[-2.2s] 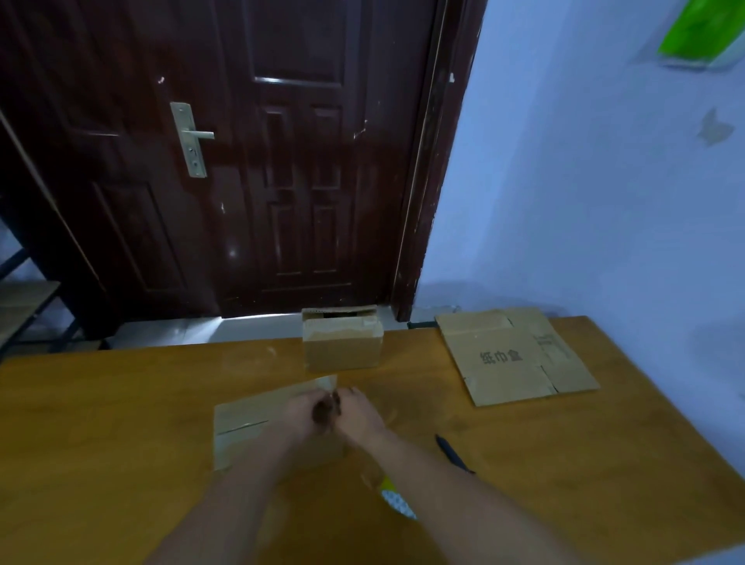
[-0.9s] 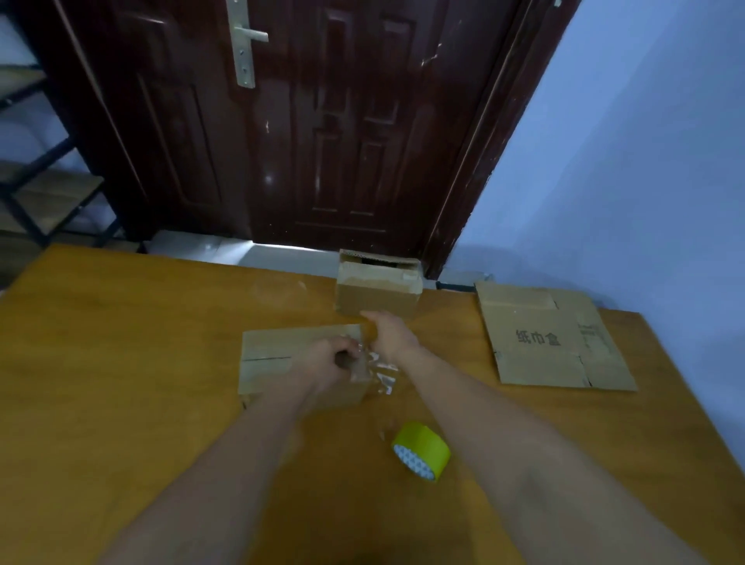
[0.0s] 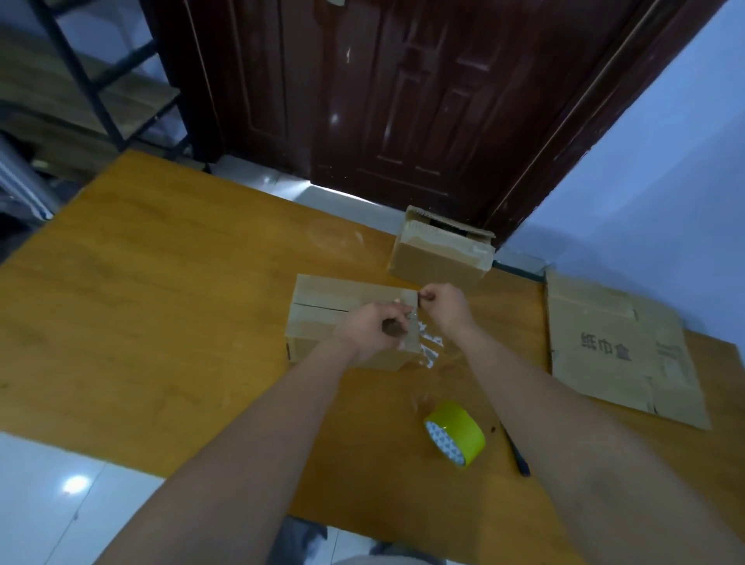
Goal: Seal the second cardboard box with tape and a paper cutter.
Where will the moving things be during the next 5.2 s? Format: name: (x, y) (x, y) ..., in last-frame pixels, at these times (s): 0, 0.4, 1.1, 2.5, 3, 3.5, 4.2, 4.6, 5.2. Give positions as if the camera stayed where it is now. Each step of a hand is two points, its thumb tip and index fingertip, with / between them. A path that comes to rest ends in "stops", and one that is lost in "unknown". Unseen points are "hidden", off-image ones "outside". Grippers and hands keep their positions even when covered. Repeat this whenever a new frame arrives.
left hand: (401, 341)/(406, 328) (401, 341)/(408, 327) (403, 341)/(406, 329) (402, 342)/(406, 327) (401, 341)/(405, 325) (400, 343)/(405, 329) (398, 342)/(405, 325) (391, 335)/(402, 328) (284, 323)/(280, 327)
right hand: (424, 303)/(421, 311) (424, 322)/(408, 310) (419, 367)/(411, 355) (413, 369)/(426, 362) (419, 376)/(430, 361) (429, 351)/(422, 352) (419, 356)/(429, 366) (413, 314)/(415, 300) (397, 324)/(401, 299)

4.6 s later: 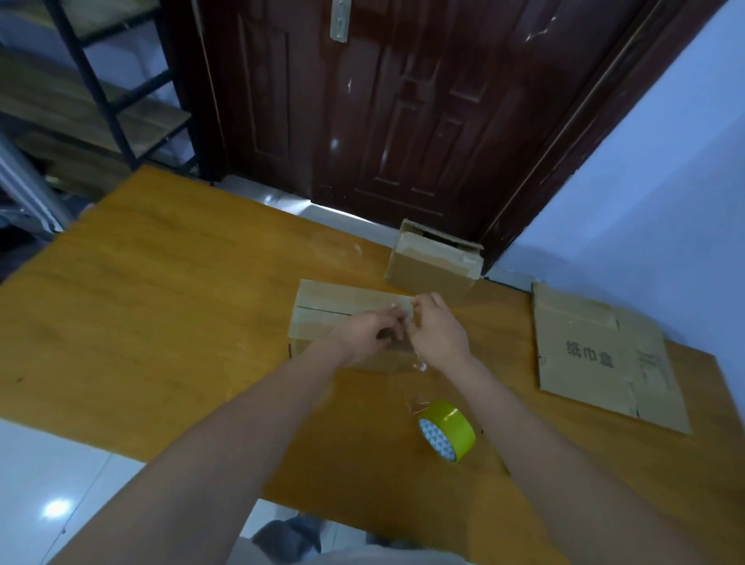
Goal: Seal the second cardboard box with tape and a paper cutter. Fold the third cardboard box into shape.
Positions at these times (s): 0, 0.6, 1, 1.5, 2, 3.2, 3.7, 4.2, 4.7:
medium plain cardboard box: (349, 323) (346, 322) (348, 321) (347, 323) (344, 277) (320, 275) (329, 255) (337, 239) (330, 244)
left hand: (387, 335)/(397, 329) (289, 322)/(284, 326) (286, 324)/(289, 332) (285, 327)/(285, 329) (305, 246)/(285, 269) (272, 245)/(264, 242) (283, 220)/(271, 224) (291, 204)/(273, 207) (391, 238)/(402, 226)
right hand: (407, 314)/(409, 303) (392, 325)/(397, 303) (394, 324)/(395, 308) (389, 336)/(413, 317) (437, 311)/(429, 284) (363, 271)/(376, 259) (345, 258)/(358, 244) (372, 239)/(382, 228) (472, 274)/(476, 268)

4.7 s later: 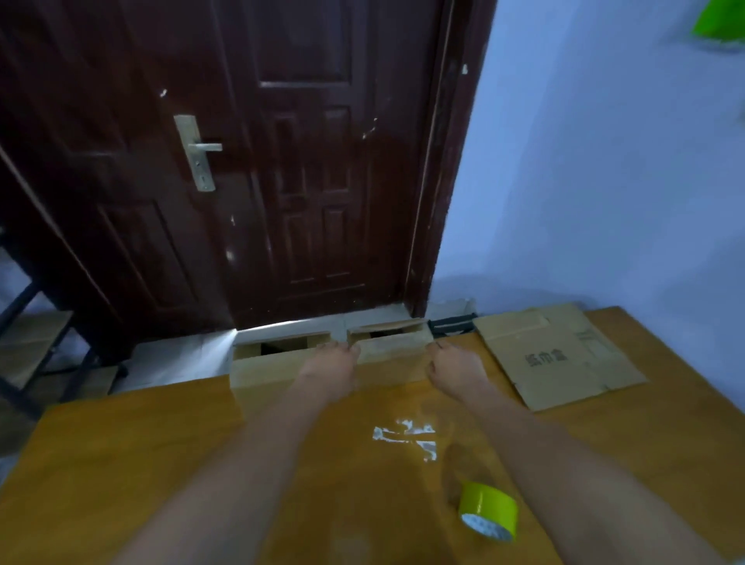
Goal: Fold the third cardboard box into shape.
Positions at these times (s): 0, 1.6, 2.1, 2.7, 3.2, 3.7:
large cardboard box with printed characters: (556, 354) (551, 359) (539, 346) (523, 330) (466, 329) (444, 335)
right hand: (433, 360)/(432, 351) (646, 353)/(642, 343) unknown

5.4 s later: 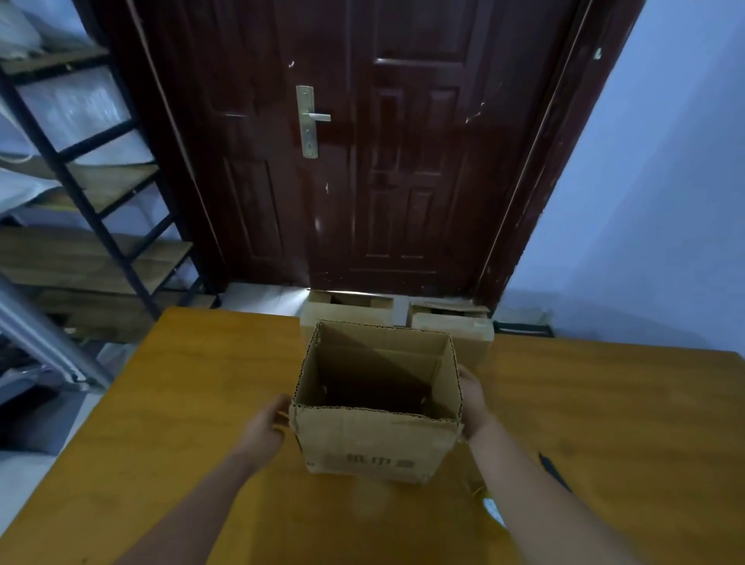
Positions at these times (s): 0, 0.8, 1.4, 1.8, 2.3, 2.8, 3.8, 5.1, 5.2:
large cardboard box with printed characters: (376, 402) (379, 405) (387, 412) (378, 412) (377, 414) (375, 419) (384, 463) (380, 437) (381, 440)
left hand: (275, 433)/(297, 405) (336, 362)/(328, 319) (388, 378)/(373, 339) (386, 393)/(373, 399) (395, 406)/(384, 358) (334, 359)/(299, 334) (311, 399)/(316, 425) (295, 417)/(302, 414) (305, 404)/(323, 402)
right hand: (437, 376)/(428, 365) (426, 391)/(439, 361) (402, 386)/(410, 346) (404, 407)/(407, 391) (397, 413)/(400, 392) (415, 406)/(425, 360) (471, 423)/(480, 390) (470, 428)/(456, 413) (459, 419)/(439, 406)

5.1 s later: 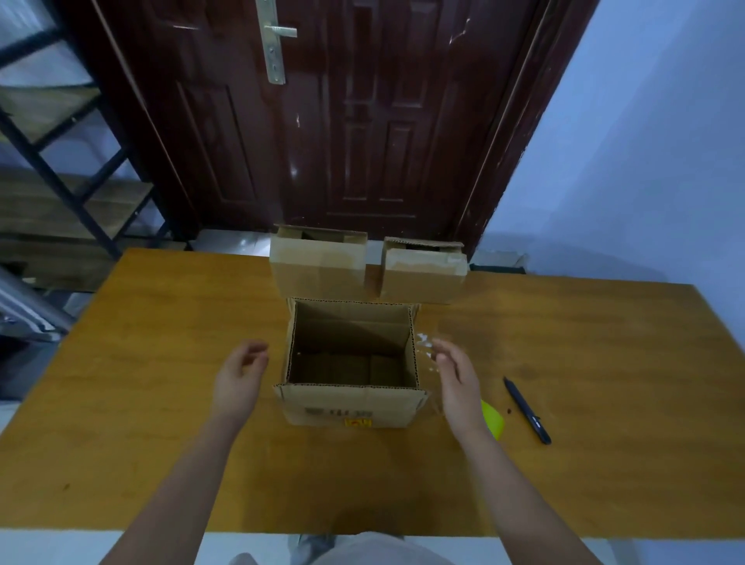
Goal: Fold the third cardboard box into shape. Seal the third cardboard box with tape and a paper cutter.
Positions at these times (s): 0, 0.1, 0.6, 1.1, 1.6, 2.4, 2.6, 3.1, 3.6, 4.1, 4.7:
yellow-green tape roll: (491, 421) (491, 421) (491, 421) (491, 421) (491, 421) (491, 421) (491, 421) (472, 422) (477, 426) (478, 433) (469, 440)
left hand: (265, 348)/(273, 346) (273, 333)/(292, 332) (336, 393)/(334, 348) (337, 382)/(330, 334) (343, 392)/(340, 325) (357, 380)/(352, 344) stops
right hand: (438, 353)/(426, 340) (427, 344)/(409, 334) (391, 352)/(394, 328) (383, 341)/(394, 309) (377, 377)/(388, 351) (377, 383)/(383, 354) (393, 379)/(397, 346) (444, 395)/(455, 393) (450, 404)/(459, 400) (454, 409)/(460, 409) (451, 405)/(456, 415)

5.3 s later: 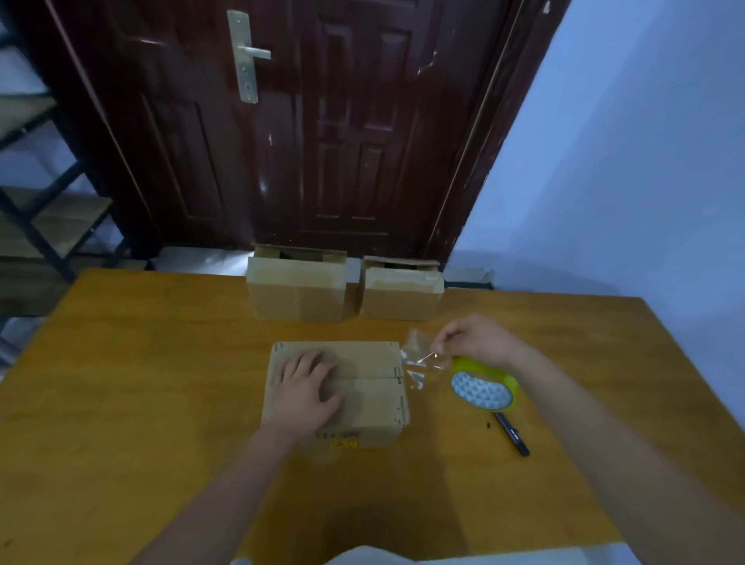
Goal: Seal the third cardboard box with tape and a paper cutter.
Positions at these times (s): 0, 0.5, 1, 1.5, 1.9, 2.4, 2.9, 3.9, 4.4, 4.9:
yellow-green tape roll: (483, 384) (410, 378) (395, 304) (442, 311) (470, 331) (479, 350) (464, 358) (432, 369) (427, 374) (426, 377)
left hand: (343, 387)/(335, 357) (342, 337)/(342, 352) (317, 291)/(326, 303) (288, 233)/(301, 247) (270, 291)/(279, 300) (258, 325)/(267, 327) (253, 359)/(262, 367) (245, 371)/(241, 383) (239, 363)/(249, 369) (247, 384)/(252, 400)
right hand: (433, 349)/(431, 355) (358, 347)/(349, 335) (442, 282)/(404, 280) (428, 278)/(430, 292) (473, 309)/(477, 323) (439, 331)/(464, 342) (447, 329)/(456, 349) (412, 358)/(430, 366) (407, 364)/(426, 371) (409, 365)/(426, 371)

